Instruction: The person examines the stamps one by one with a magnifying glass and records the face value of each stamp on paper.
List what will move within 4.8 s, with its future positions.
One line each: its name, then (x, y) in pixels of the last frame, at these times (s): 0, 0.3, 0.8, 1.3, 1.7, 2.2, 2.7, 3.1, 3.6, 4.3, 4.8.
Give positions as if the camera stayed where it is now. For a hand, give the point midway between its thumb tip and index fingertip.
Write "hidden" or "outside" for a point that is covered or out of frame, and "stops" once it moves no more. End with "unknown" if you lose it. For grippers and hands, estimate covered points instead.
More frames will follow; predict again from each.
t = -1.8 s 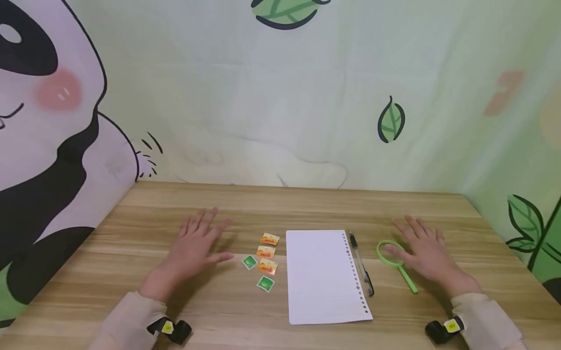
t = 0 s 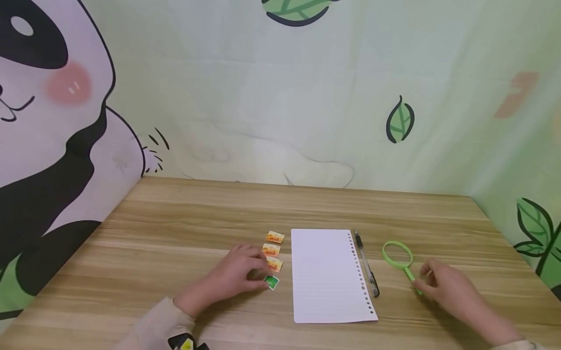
green magnifying glass: (403, 265) (403, 265) (402, 265) (404, 246) (375, 236) (332, 249) (301, 280) (293, 292) (290, 294) (301, 283) (329, 256)
left hand: (269, 273) (269, 273) (268, 273) (268, 273) (268, 274) (268, 273) (267, 273) (268, 272) (268, 273) (267, 270) (276, 262)
right hand: (402, 271) (401, 275) (403, 276) (405, 259) (381, 248) (345, 257) (316, 276) (309, 285) (306, 287) (316, 280) (340, 263)

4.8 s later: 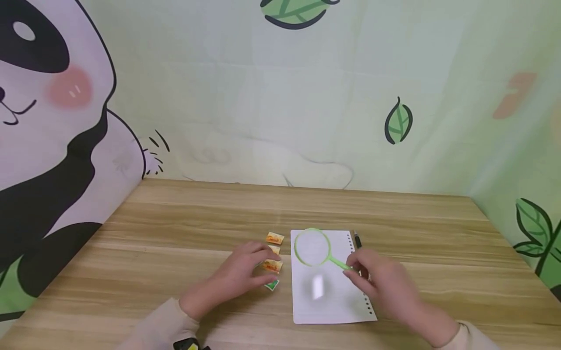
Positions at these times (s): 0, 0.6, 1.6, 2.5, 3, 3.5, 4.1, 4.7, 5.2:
green magnifying glass: (326, 256) (359, 241) (392, 248) (390, 253) (389, 241) stops
black and clear pen: (359, 242) (359, 242) (359, 242) (359, 242) (359, 242) (359, 242) (359, 242) (357, 262) (358, 262)
left hand: (276, 262) (289, 261) (295, 269) stops
right hand: (339, 263) (368, 250) (395, 259) (398, 263) (390, 250) (369, 244) (354, 245) (348, 250) (348, 250)

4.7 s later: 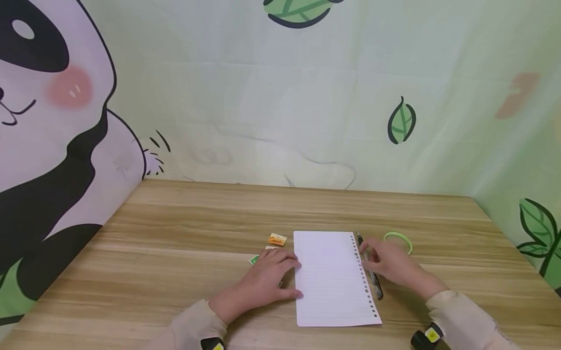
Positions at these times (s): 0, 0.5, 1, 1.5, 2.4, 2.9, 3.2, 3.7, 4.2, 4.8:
black and clear pen: (370, 266) (371, 266) (373, 256) (367, 246) (380, 244) (375, 241) (374, 241) (351, 239) (342, 243) (340, 249)
right hand: (351, 251) (351, 251) (356, 242) (357, 239) (351, 229) (343, 229) (335, 234) (316, 233) (304, 240) (304, 243)

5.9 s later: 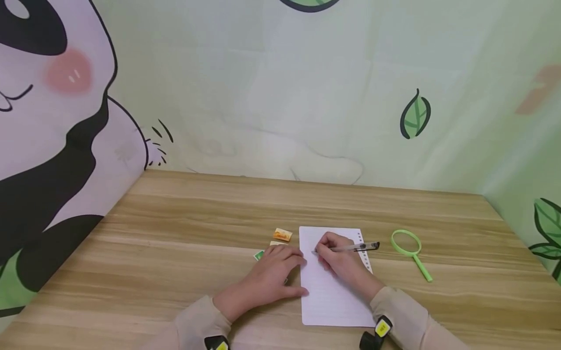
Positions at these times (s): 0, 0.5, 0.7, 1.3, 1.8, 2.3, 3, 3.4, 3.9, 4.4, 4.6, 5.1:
black and clear pen: (347, 248) (348, 249) (348, 248) (351, 247) (350, 247) (351, 247) (351, 246) (351, 244) (350, 245) (354, 241) (356, 240) (365, 237)
right hand: (311, 244) (313, 241) (313, 241) (316, 241) (315, 242) (318, 242) (318, 242) (319, 242) (317, 243) (318, 235) (320, 233) (329, 232)

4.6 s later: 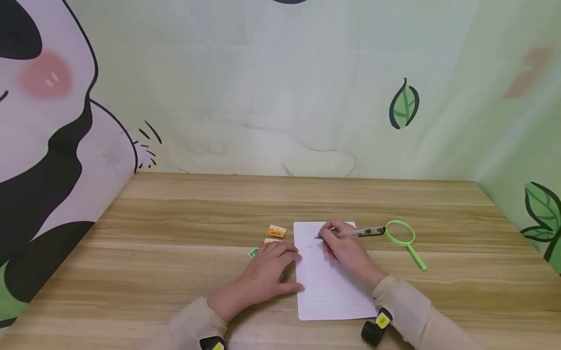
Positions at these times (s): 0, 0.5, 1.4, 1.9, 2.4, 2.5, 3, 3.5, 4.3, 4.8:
black and clear pen: (350, 233) (358, 230) (379, 228) (377, 244) (375, 253) (379, 255) (383, 259) (386, 268) (385, 270) (383, 273)
right hand: (314, 229) (323, 227) (341, 226) (355, 229) (365, 226) (367, 224) (366, 227) (364, 233) (362, 227) (359, 239)

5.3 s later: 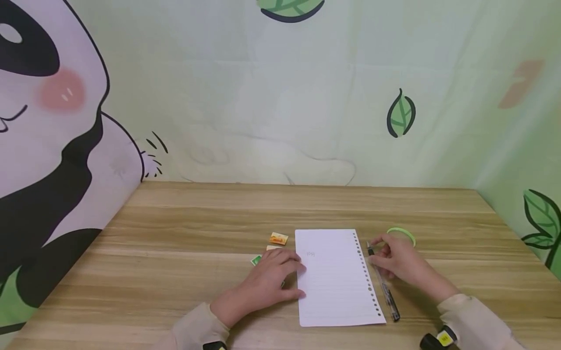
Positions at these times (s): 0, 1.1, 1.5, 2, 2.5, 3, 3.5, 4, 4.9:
green magnifying glass: (407, 240) (407, 240) (407, 240) (408, 249) (409, 249) (398, 234) (366, 232) (329, 246) (303, 270)
left hand: (300, 273) (280, 252) (273, 253) (273, 260) stops
right hand: (360, 246) (404, 248) (406, 256) (404, 262) (408, 260) (400, 248) (370, 243) (337, 254) (317, 271)

